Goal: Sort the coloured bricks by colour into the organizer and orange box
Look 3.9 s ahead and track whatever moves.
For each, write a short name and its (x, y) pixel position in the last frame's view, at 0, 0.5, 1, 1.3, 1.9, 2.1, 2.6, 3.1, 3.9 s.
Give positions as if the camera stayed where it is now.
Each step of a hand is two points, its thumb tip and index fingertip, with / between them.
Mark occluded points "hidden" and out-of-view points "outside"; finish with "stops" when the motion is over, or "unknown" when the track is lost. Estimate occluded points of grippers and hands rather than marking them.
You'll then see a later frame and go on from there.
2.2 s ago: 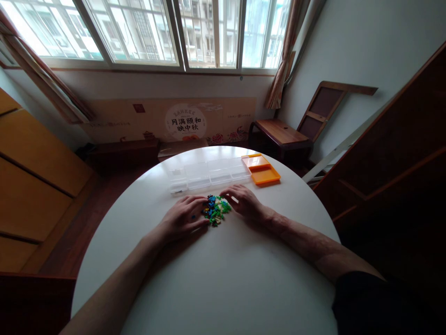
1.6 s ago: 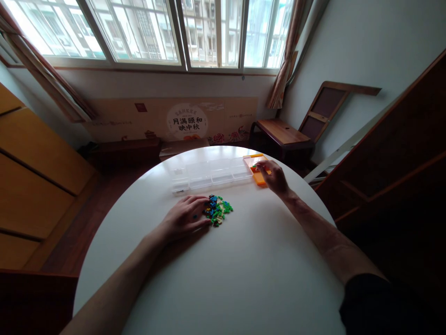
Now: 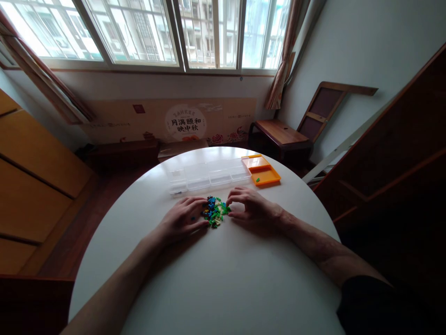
small green brick: (228, 209) (227, 208) (228, 205) (229, 200) (235, 190) (244, 180) (262, 172) (257, 177) (254, 178)
right hand: (229, 215)/(228, 210) (228, 208)/(227, 210) (228, 204)/(228, 205) (229, 201)/(230, 202) (236, 190)/(235, 192) (246, 178)/(245, 182) (263, 170)/(264, 173) (260, 174)/(259, 175) (226, 215)/(222, 213)

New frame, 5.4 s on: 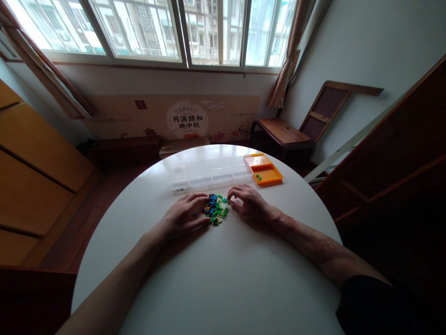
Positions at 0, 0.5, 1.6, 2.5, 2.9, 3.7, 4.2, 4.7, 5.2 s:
small green brick: (229, 202) (238, 180) (260, 174) stops
small green brick: hidden hidden hidden (225, 211) (224, 210) (225, 207) (227, 200) (271, 171) (265, 172)
right hand: (230, 202)/(229, 202) (241, 183)/(242, 184) (262, 174)/(261, 173) (237, 199)/(235, 199) (228, 213)/(224, 212) (226, 211)/(226, 211) (230, 200)/(229, 201) (266, 170)/(265, 169) (245, 184)/(243, 183)

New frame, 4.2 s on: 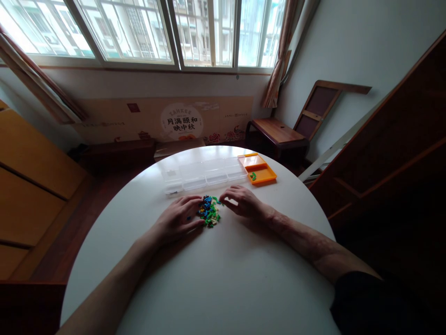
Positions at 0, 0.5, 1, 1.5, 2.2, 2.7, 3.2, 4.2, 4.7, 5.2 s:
small green brick: (221, 202) (264, 171) (259, 172) (254, 174) stops
small green brick: hidden hidden hidden hidden hidden (213, 207) (214, 207) (220, 203) (226, 193) (233, 187)
left hand: (203, 221)/(206, 202) (203, 221)/(206, 202) (203, 221)/(206, 202) (203, 221)/(207, 202) (203, 221)/(207, 202) (203, 221)/(207, 202) (203, 221)/(206, 202) (206, 220)/(206, 202) (215, 209)/(209, 193) (214, 214)/(210, 199)
right hand: (223, 201)/(222, 203) (259, 170)/(258, 169) (239, 185)/(237, 184) (220, 215)/(210, 210) (220, 214)/(212, 211) (220, 213)/(215, 212) (220, 213)/(215, 212) (222, 204)/(220, 206) (227, 192)/(225, 194) (235, 185)/(234, 186)

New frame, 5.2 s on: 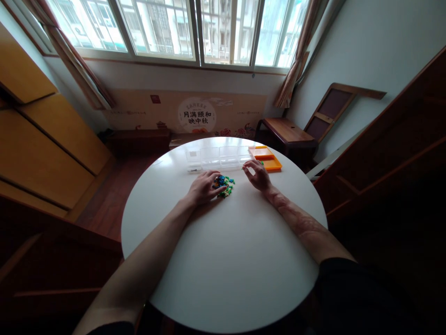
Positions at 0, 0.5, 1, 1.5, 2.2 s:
small green brick: (244, 167) (266, 161) (263, 164) (263, 164) hidden
right hand: (245, 167)/(244, 169) (267, 160)/(266, 160) (238, 179)/(233, 172) (235, 184)/(231, 183) (246, 168)/(245, 167)

